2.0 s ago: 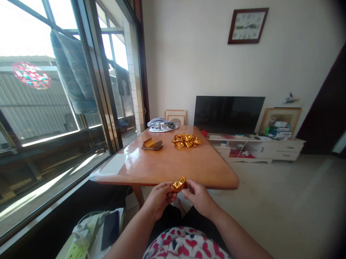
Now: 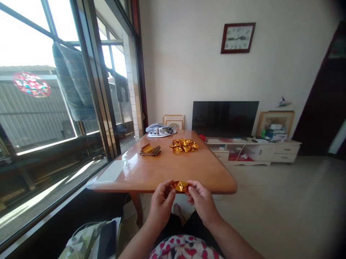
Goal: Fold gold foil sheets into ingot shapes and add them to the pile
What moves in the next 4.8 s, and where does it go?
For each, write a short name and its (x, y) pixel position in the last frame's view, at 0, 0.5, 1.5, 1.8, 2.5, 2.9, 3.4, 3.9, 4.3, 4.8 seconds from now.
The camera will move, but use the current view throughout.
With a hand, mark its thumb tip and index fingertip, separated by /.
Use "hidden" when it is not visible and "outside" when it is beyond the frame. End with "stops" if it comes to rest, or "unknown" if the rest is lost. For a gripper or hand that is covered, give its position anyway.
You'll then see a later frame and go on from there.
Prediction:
left hand: (176, 190)/(174, 182) (177, 189)/(176, 183) (177, 190)/(177, 186) (175, 189)/(177, 187) (175, 190)/(176, 186) (174, 194)/(176, 183) (174, 197)/(180, 185) stops
right hand: (190, 186)/(187, 183) (187, 189)/(185, 185) (189, 189)/(185, 186) (189, 190)/(185, 186) (188, 191)/(185, 185) (187, 192)/(183, 184) (188, 195)/(181, 184) stops

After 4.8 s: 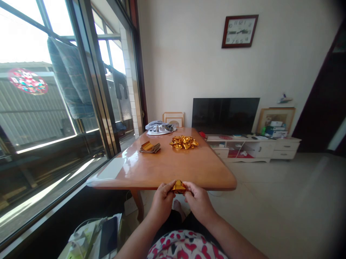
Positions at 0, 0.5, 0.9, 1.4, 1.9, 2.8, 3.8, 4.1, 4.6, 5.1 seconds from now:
left hand: (174, 194)/(179, 182) (173, 194)/(178, 182) (173, 193)/(174, 184) (176, 193)/(175, 191) (176, 193)/(177, 188) (181, 190)/(180, 179) (172, 185)/(172, 174) (174, 185)/(176, 175) (170, 183)/(172, 175) (171, 182)/(173, 176)
right hand: (187, 192)/(181, 184) (186, 191)/(182, 186) (187, 189)/(185, 190) (189, 188)/(186, 189) (190, 189)/(188, 193) (189, 189)/(186, 196) (184, 195)/(181, 194) stops

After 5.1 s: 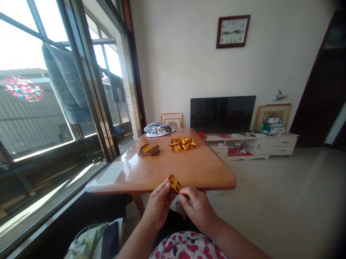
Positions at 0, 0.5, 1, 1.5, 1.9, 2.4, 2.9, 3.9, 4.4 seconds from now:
folded gold foil ingot: (175, 184) (175, 183) (174, 183) (173, 186) (170, 190) (173, 188) (176, 192) stops
left hand: (170, 183)/(172, 178) (170, 184)/(173, 179) (169, 184)/(171, 179) (167, 185)/(168, 180) (165, 186)/(165, 184) (168, 188)/(166, 186) (170, 190)/(169, 188) (169, 191)/(168, 191) (171, 192)/(170, 192)
right hand: (183, 196)/(179, 197) (184, 195)/(180, 195) (183, 195)/(179, 195) (184, 198)/(177, 197) (181, 202)/(177, 194) (184, 195)/(186, 202) (189, 195)/(189, 200) (184, 190)/(180, 190) (183, 190)/(180, 191)

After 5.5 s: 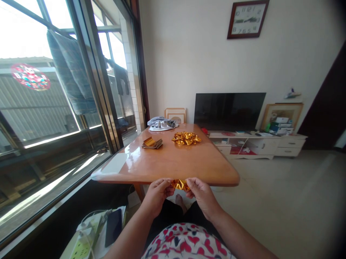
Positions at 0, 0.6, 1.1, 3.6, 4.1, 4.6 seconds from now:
folded gold foil ingot: (180, 185) (181, 185) (181, 183) (171, 145) stops
left hand: (172, 181)/(174, 182) (174, 185)/(176, 180) (173, 182)/(177, 179) (168, 142)/(172, 147) unknown
right hand: (189, 180)/(186, 186) (190, 179)/(187, 186) (191, 177)/(187, 186) (176, 147)/(175, 150) stops

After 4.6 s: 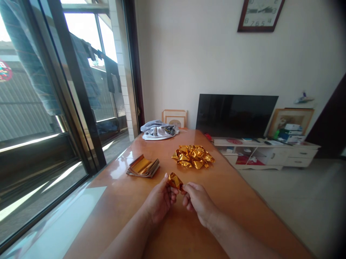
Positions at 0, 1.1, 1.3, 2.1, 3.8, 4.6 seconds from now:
folded gold foil ingot: (176, 182) (175, 181) (175, 181) (171, 179) hidden (188, 161)

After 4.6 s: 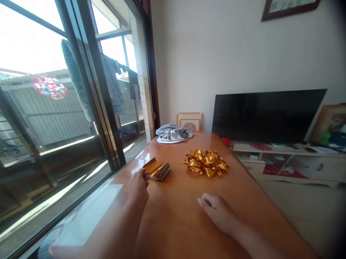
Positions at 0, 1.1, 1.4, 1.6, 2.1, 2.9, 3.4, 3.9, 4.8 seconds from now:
gold foil sheet with white back: (154, 167) (154, 166) (154, 165) (154, 164) (178, 161) (200, 185) (192, 192) (195, 202) (198, 195)
left hand: (144, 168)/(146, 170) (159, 173)/(159, 175) (156, 171)/(157, 172) (153, 169)/(153, 169) (174, 174)/(174, 174) (190, 188)/(192, 188) (183, 192)/(188, 190) (177, 193)/(183, 191) (190, 205)/(191, 212)
right hand: (200, 201)/(209, 210) (201, 205)/(206, 213) (200, 204)/(206, 213) (207, 190)/(212, 201) (212, 182)/(208, 191) (218, 179)/(217, 180) (208, 203)/(202, 201) (214, 214)/(208, 215) (208, 207)/(210, 214)

